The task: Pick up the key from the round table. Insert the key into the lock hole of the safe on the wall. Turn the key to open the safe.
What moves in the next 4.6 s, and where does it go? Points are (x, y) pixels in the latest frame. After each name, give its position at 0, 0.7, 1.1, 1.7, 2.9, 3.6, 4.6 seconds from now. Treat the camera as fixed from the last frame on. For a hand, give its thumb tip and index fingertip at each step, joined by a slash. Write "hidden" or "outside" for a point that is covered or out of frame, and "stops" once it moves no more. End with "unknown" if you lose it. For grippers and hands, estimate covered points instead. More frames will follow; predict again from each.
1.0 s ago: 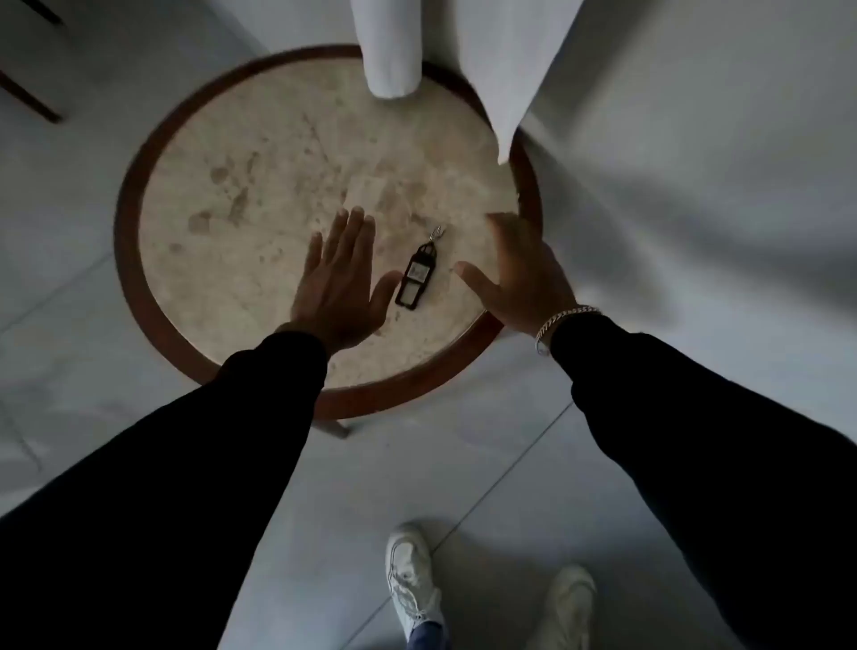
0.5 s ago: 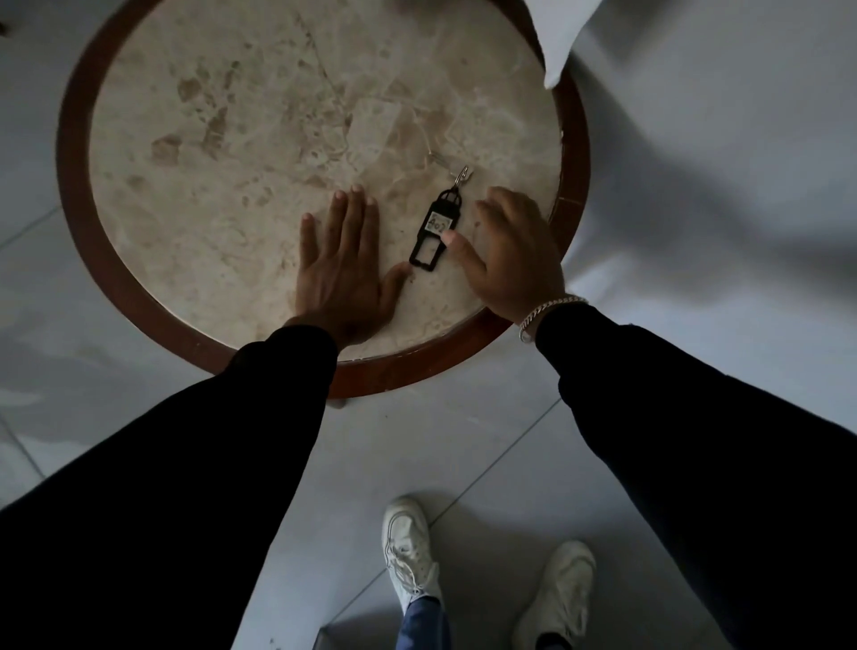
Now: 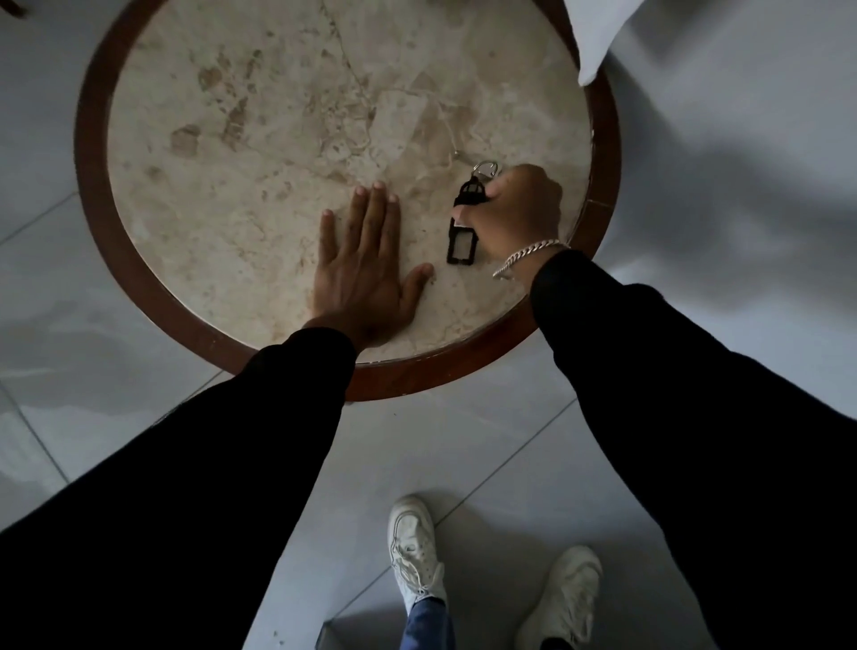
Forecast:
key with black plastic tag: (466, 214) (493, 201) (627, 174) hidden hidden hidden hidden
left hand: (425, 257)/(385, 197) (426, 257)/(385, 194) (515, 224)/(479, 139) unknown
right hand: (450, 204)/(481, 197) (500, 177)/(502, 178) (635, 142)/(644, 125) unknown

